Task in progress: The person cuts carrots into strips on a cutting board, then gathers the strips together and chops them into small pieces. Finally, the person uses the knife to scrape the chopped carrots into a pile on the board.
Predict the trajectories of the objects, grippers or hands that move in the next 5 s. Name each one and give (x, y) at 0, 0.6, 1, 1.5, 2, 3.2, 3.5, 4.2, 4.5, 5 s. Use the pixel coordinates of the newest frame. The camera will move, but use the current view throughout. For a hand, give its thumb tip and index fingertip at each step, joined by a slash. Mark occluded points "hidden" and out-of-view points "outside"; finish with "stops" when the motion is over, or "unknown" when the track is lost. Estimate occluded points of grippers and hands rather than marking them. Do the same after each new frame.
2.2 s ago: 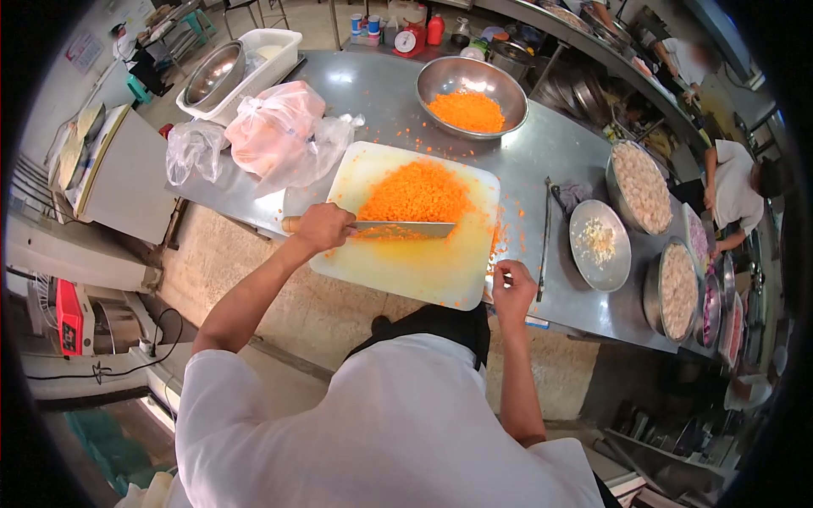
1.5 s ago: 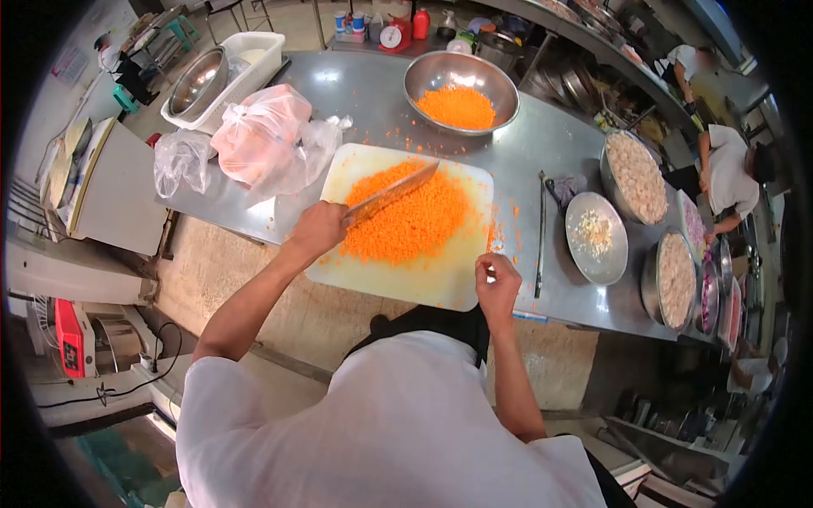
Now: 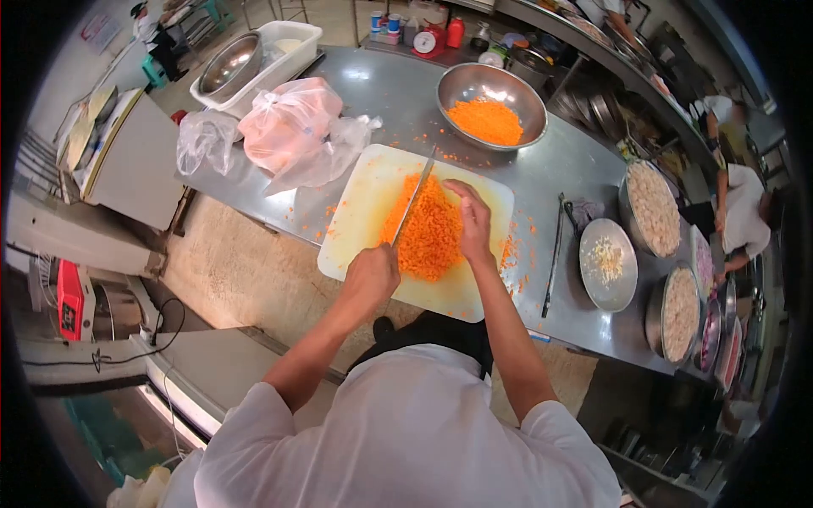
cleaver with wooden handle: (410, 206) (441, 213) (411, 190) (390, 193) (411, 242) (419, 166) (397, 187) (418, 212) (443, 205) (406, 203)
pile of chopped carrots: (427, 229) (429, 228) (426, 228) (420, 226) (418, 210) (401, 216) (411, 227) (422, 226) stops
left hand: (393, 255)/(387, 262) (411, 243)/(405, 249) (382, 231)/(373, 237) (363, 218)/(356, 221) (374, 253)/(365, 247) (383, 177)/(381, 175) (362, 201)/(354, 198) (400, 251)/(394, 260) (409, 254)/(405, 257) (378, 236)/(374, 239)
right hand: (463, 194)/(446, 183) (502, 244)/(502, 228) (493, 251)/(490, 241) (498, 258)/(500, 248) (526, 260)/(527, 250) (441, 206)/(436, 192) (490, 201)/(486, 191) (473, 198)/(452, 181) (497, 218)/(494, 203) (462, 242)/(462, 229)

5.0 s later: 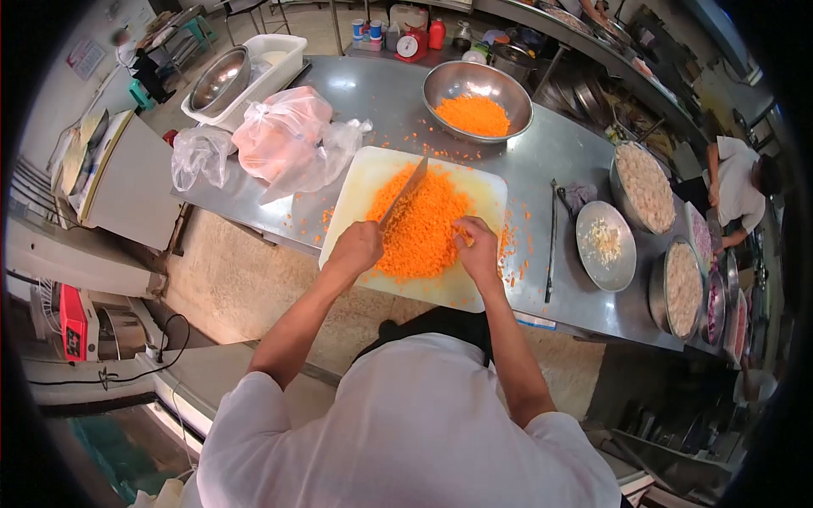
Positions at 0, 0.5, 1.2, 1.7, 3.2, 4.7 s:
cleaver with wooden handle: (401, 198) (361, 175) (460, 229) (472, 224) (491, 242) (402, 205)
left hand: (377, 233)/(373, 236) (344, 206)/(341, 209) (430, 266)/(423, 267) (445, 257)/(437, 258) (459, 274)/(454, 275) (368, 216)/(358, 215)
right hand: (459, 233)/(459, 220) (472, 251)/(469, 242) (485, 261)/(482, 254) (492, 264)/(487, 257) (514, 262)/(515, 255) (509, 312)/(509, 309)

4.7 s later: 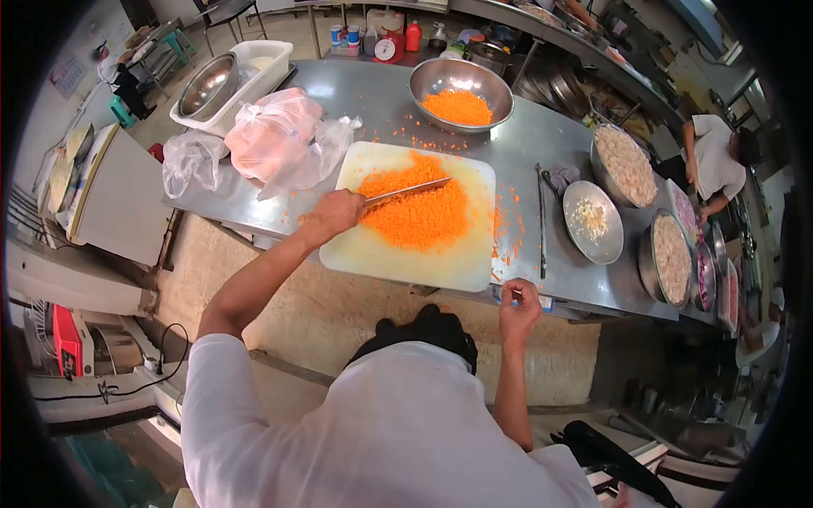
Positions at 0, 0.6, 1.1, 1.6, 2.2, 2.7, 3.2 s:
cleaver with wooden handle: (398, 193) (392, 141) (383, 169) (398, 185) (433, 198) (401, 177) (355, 185)
left hand: (365, 205)/(356, 205) (362, 157)/(356, 158) (350, 193)/(346, 195) (388, 224)/(386, 228) (412, 232)/(406, 240) (382, 223)/(378, 227) (342, 218)/(334, 223)
right hand: (509, 285)/(510, 282) (516, 295)/(519, 292) (476, 199)/(477, 188) (425, 171)/(412, 168) (481, 205)/(479, 195) (470, 224)/(465, 210) (464, 173)/(474, 153)

